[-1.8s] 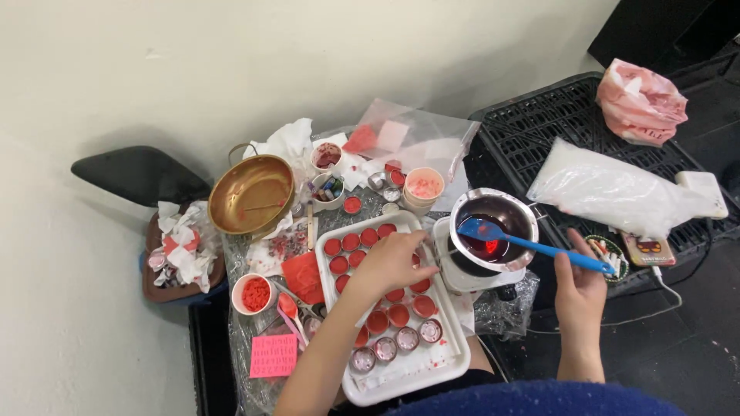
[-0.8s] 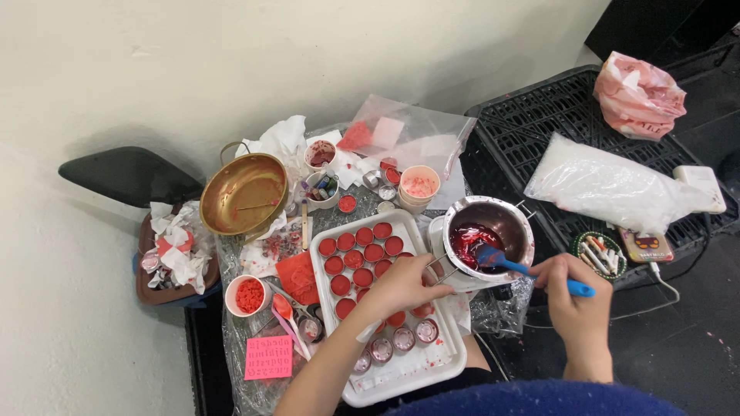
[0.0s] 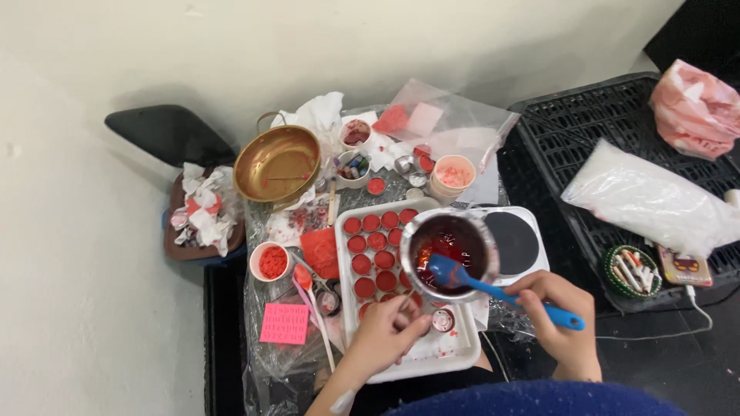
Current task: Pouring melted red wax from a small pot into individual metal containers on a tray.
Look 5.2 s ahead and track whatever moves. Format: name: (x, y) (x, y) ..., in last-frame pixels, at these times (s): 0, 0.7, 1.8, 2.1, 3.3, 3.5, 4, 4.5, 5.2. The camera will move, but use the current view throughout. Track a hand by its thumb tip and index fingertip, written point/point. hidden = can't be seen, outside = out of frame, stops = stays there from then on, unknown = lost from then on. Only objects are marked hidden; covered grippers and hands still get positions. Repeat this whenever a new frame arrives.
small steel melting pot: (447, 255) (372, 282) (332, 296) (326, 300) stops
blue silicone spatula: (504, 296) (423, 299) (375, 325) (371, 324) (372, 332) (379, 322) (375, 330) (391, 317) (386, 315)
left hand: (430, 322)/(419, 325) (366, 349)/(358, 358) (334, 363)/(329, 374) (326, 369)/(321, 381) stops
right hand: (523, 290)/(526, 306) (437, 287)/(433, 298) (387, 329)/(388, 332) (381, 329)/(384, 330) (384, 331)/(384, 331) (387, 323)/(388, 324) (387, 328)/(386, 328) (399, 310)/(399, 315) (391, 308)/(390, 310)

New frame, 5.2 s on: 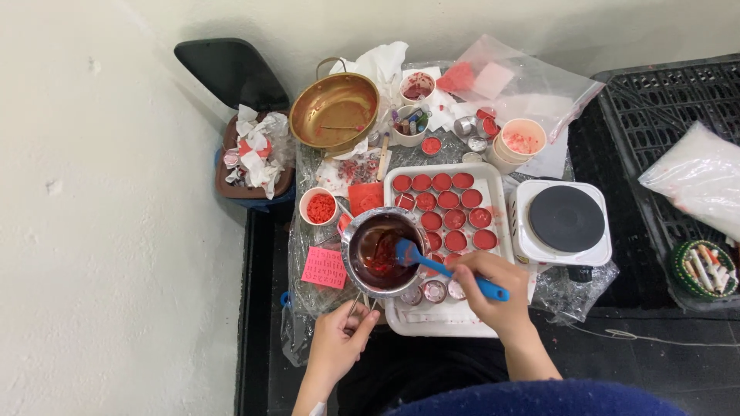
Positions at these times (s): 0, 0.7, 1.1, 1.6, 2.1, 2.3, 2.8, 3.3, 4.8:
small steel melting pot: (385, 251) (391, 254) (395, 253) (382, 249) (382, 246) (414, 242) (445, 248) stops
blue silicone spatula: (451, 273) (457, 276) (455, 277) (454, 270) (434, 273) (474, 266) (502, 269) (497, 274) (511, 261)
left hand: (376, 313)/(370, 324) (377, 315)/(367, 323) (384, 314)/(375, 322) (376, 314)/(371, 324) (375, 310)/(369, 320) (403, 306)/(397, 312) (434, 310)/(429, 316) (433, 312)/(430, 313) (438, 315)/(437, 315)
right hand: (458, 266)/(456, 268) (467, 290)/(471, 285) (480, 281)/(476, 279) (483, 293)/(480, 285) (454, 291)/(454, 280) (501, 278)/(499, 270) (522, 277)/(517, 273) (523, 278)/(517, 282) (538, 253)/(527, 265)

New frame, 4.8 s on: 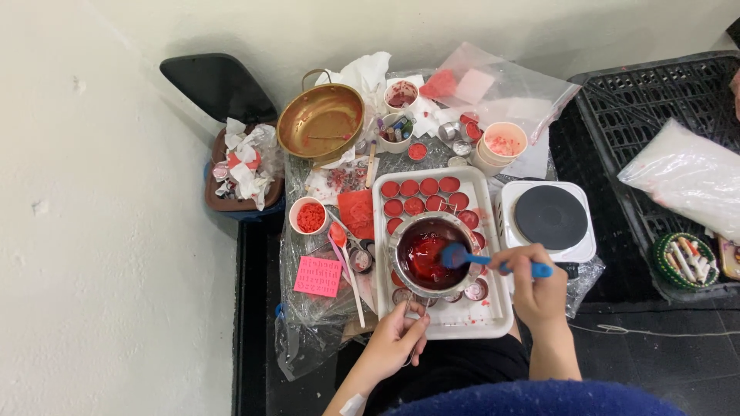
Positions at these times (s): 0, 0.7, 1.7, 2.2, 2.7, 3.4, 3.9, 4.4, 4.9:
blue silicone spatula: (495, 262) (477, 262) (492, 258) (483, 267) (488, 253) (459, 246) (471, 266) (484, 271) (479, 263)
left hand: (427, 319)/(426, 319) (427, 318)/(427, 319) (427, 317)/(426, 316) (424, 317)/(425, 314) (418, 304)/(418, 297) (424, 307)/(423, 302) (423, 308)/(423, 303) stops
right hand: (520, 254)/(510, 265) (494, 255)/(484, 261) (507, 241)/(498, 253) (505, 252)/(500, 269) (496, 258)/(506, 252) (474, 251)/(475, 232) (495, 267)/(495, 279) (512, 259)/(503, 278) (502, 258)/(496, 274)

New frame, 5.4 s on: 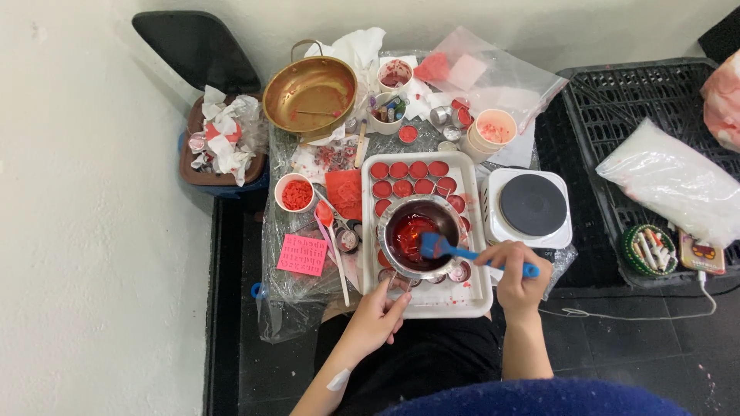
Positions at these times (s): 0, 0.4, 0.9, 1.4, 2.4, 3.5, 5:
small steel melting pot: (421, 236) (422, 237) (416, 243) (411, 247) (416, 239) (428, 240) (413, 230)
blue silicone spatula: (479, 258) (483, 254) (521, 231) (522, 228) (497, 258) (464, 272) (460, 266)
left hand: (408, 297)/(408, 292) (408, 299)/(406, 291) (401, 307)/(389, 310) (388, 310)/(375, 316) (398, 303)/(384, 311) (408, 304)/(393, 312) (400, 296)/(387, 305)
right hand: (514, 245)/(495, 265) (507, 254)/(510, 241) (568, 231)/(574, 225) (574, 236)/(579, 226) (540, 269)/(547, 261) (475, 285)/(491, 293) (474, 285)/(481, 274)

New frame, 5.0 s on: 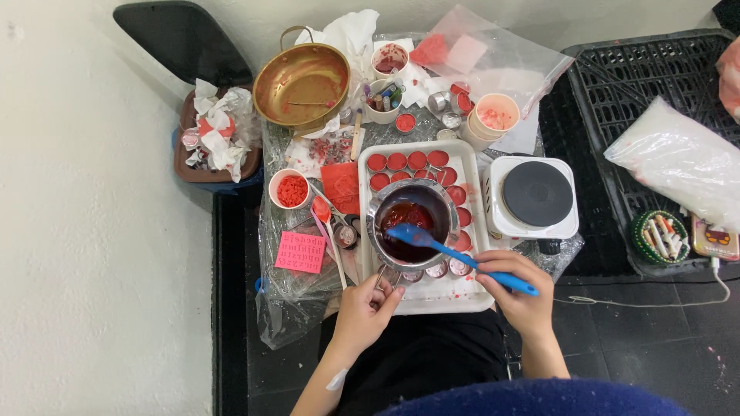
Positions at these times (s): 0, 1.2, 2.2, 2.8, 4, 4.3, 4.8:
blue silicone spatula: (461, 259) (468, 258) (483, 259) (503, 263) (520, 277) (518, 285) (511, 285)
left hand: (401, 290)/(388, 300) (401, 296)/(386, 306) (397, 297)/(382, 306) (392, 296)/(377, 306) (387, 295)/(377, 304) (390, 295)/(379, 305) (391, 291)/(382, 299)
right hand: (476, 277)/(483, 266) (482, 272)/(486, 266) (516, 278)/(511, 265) (541, 295)/(531, 283) (564, 319)/(554, 311) (557, 331)/(548, 322) (554, 325)/(543, 318)

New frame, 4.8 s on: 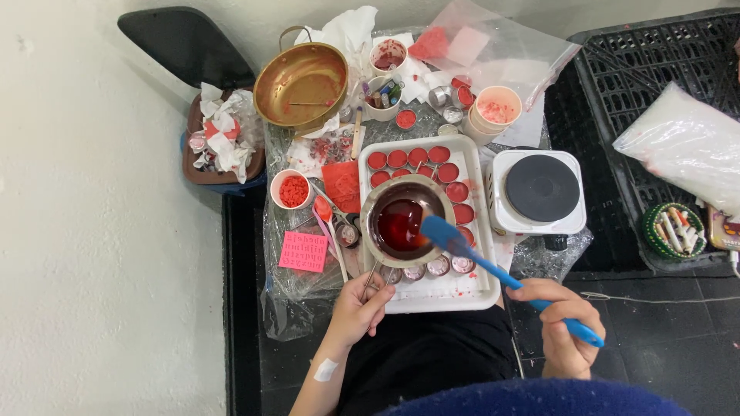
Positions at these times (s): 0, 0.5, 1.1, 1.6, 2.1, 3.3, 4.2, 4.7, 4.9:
blue silicone spatula: (511, 282) (491, 267) (498, 262) (493, 280) (512, 284) (475, 261) (476, 269) (478, 268) (455, 275)
left hand: (391, 288)/(384, 296) (402, 294)/(392, 302) (402, 293)/(392, 303) (400, 291)/(391, 299) (402, 290)/(392, 299) (407, 291)/(396, 300) (399, 291)/(387, 301) stops
right hand: (555, 323)/(545, 316) (528, 300)/(519, 288) (531, 293)/(521, 282) (526, 312)/(518, 303) (544, 322)/(538, 307) (501, 285)/(498, 281) (493, 290)/(495, 286) (496, 282)/(496, 281) (462, 295)/(466, 289)

